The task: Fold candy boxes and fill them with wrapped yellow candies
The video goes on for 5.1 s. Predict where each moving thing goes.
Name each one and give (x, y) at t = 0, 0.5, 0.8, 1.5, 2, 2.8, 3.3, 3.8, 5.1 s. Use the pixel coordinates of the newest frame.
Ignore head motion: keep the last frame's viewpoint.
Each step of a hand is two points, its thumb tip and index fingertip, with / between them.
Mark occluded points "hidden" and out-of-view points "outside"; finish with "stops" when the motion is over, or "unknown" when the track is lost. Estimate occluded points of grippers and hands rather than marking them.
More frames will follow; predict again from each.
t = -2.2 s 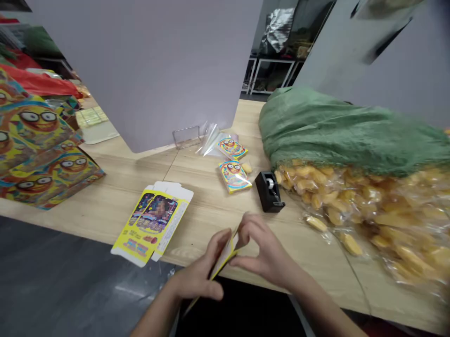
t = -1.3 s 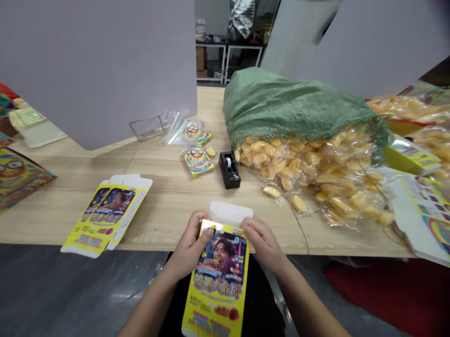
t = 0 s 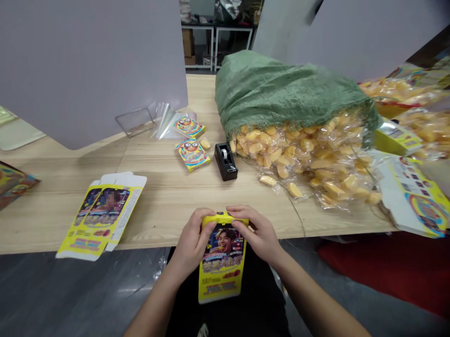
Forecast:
yellow printed candy box: (223, 256) (201, 215) (207, 211) (205, 187) (206, 192) (200, 205) (191, 210) (187, 212) (182, 213)
wrapped yellow candy: (268, 180) (268, 180) (268, 180) (268, 180) (268, 180) (268, 180) (254, 192) (256, 200) (212, 225)
wrapped yellow candy: (295, 190) (295, 190) (295, 190) (295, 190) (295, 190) (295, 190) (295, 190) (307, 194) (219, 209)
left hand: (211, 223)/(214, 217) (184, 210)/(184, 199) (188, 207)/(189, 196) (198, 203)/(206, 194) (202, 206)/(212, 190) (142, 219)/(131, 203) (203, 218)/(199, 197) (253, 203)/(254, 198) (201, 232)/(200, 196)
right hand: (237, 227)/(232, 224) (229, 173)/(236, 162) (236, 164)/(240, 167) (228, 190)/(226, 174) (214, 194)/(222, 171) (200, 219)/(194, 208) (256, 201)/(254, 191) (314, 189)/(302, 184) (216, 223)/(210, 209)

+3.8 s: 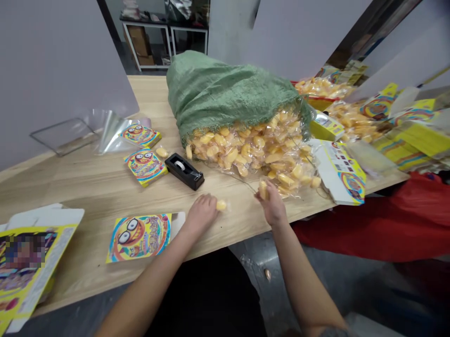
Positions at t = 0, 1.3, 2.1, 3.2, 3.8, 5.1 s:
yellow printed candy box: (142, 237) (134, 242) (134, 240) (139, 234) (150, 232) (150, 232)
wrapped yellow candy: (220, 205) (163, 250) (160, 241) hidden hidden hidden
wrapped yellow candy: (264, 190) (181, 225) (171, 220) hidden hidden hidden
wrapped yellow candy: hidden hidden hidden (303, 171) (260, 188) (207, 202)
left hand: (218, 209)/(218, 203) (163, 255)/(159, 214) (168, 252)/(160, 214) (167, 237)/(162, 209) (218, 218)/(217, 206) (217, 201)/(209, 196)
right hand: (268, 185)/(259, 181) (179, 240)/(172, 226) (181, 234)/(179, 214) (302, 171)/(317, 164) (263, 194)/(270, 186) (228, 200)/(219, 199)

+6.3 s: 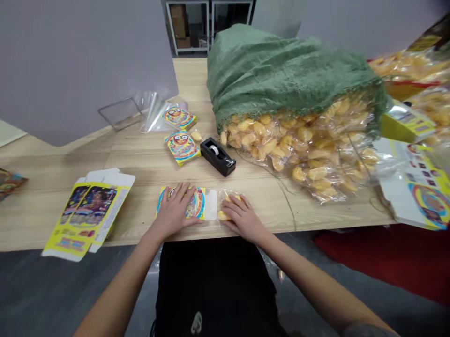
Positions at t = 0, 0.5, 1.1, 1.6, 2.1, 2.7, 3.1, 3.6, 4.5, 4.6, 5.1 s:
yellow printed candy box: (183, 203) (180, 204) (180, 205) (180, 205) (189, 203) (207, 238) (213, 230) (213, 239) (200, 199) (203, 196) (204, 183)
wrapped yellow candy: (224, 215) (213, 204) (209, 210) hidden hidden hidden hidden hidden hidden hidden hidden
wrapped yellow candy: (236, 198) (222, 195) (214, 194) (209, 194) hidden hidden hidden hidden hidden hidden hidden
right hand: (223, 219)/(219, 209) (226, 199)/(222, 191) (216, 209)/(213, 196) (218, 200)/(214, 196) (205, 200)/(200, 194) (229, 213)/(216, 202) (220, 209)/(212, 197) (224, 214)/(210, 200) (217, 208)/(205, 204) (221, 205)/(213, 193) (226, 155)/(229, 158)

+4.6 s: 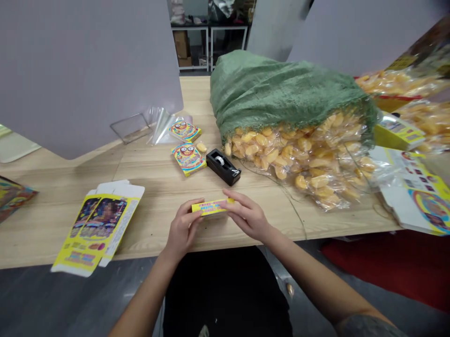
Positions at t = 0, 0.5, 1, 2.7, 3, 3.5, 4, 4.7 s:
yellow printed candy box: (212, 207) (212, 195) (211, 194) (187, 155) stops
yellow printed candy box: (101, 225) (101, 225) (101, 225) (116, 218) (195, 227) (212, 242) (226, 229) (211, 254)
left hand: (197, 219)/(203, 214) (207, 202)/(211, 194) (202, 201)/(211, 191) (144, 228)/(146, 206) (197, 224)/(178, 202) (219, 269)/(223, 223) (219, 227)/(191, 198) (210, 224)/(199, 208)
right hand: (231, 215)/(224, 203) (232, 166)/(234, 169) (247, 176)/(244, 179) (197, 172)/(197, 165) (221, 202)/(220, 195) (216, 237)/(231, 230) (241, 214)/(250, 191) (235, 219)/(219, 209)

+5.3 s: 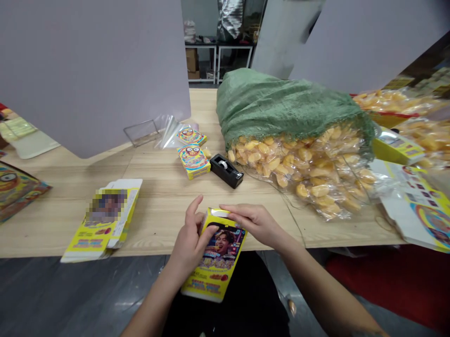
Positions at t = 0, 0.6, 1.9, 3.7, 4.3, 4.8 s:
yellow printed candy box: (216, 255) (218, 264) (204, 195) (214, 211) stops
bunch of wrapped yellow candies: hidden hidden hidden (324, 199) (324, 199) (305, 191)
left hand: (212, 225)/(200, 199) (215, 221)/(219, 209) (200, 200)/(203, 192) unknown
right hand: (230, 217)/(217, 209) (239, 225)/(229, 205) (246, 179)/(243, 181) unknown

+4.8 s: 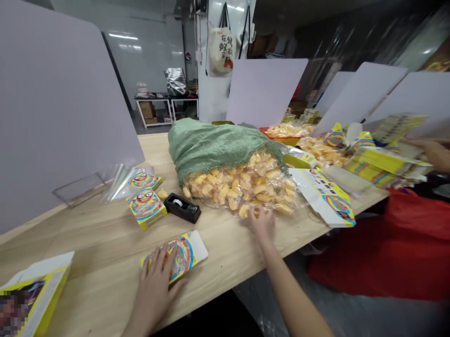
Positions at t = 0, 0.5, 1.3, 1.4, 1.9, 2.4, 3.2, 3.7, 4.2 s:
yellow printed candy box: (173, 259) (169, 265) stops
bunch of wrapped yellow candies: (255, 210) (228, 221) (227, 217) (225, 217) (221, 225) (219, 225) (226, 228) stops
clear empty plastic wrapper: hidden hidden hidden hidden (280, 220) (283, 222) (282, 250) outside hidden
left hand: (180, 271)/(175, 248) (199, 268)/(197, 246) (231, 246)/(232, 227) (231, 245)/(229, 224) (227, 258)/(229, 233) (264, 249)/(269, 229) (292, 291)/(274, 240) outside outside
right hand: (251, 208)/(254, 209) (257, 206)/(251, 203) (255, 205)/(257, 192) (244, 213)/(244, 198) (275, 225)/(282, 213) (284, 227)/(286, 218) (291, 240)/(284, 236) outside (223, 272)/(216, 265)

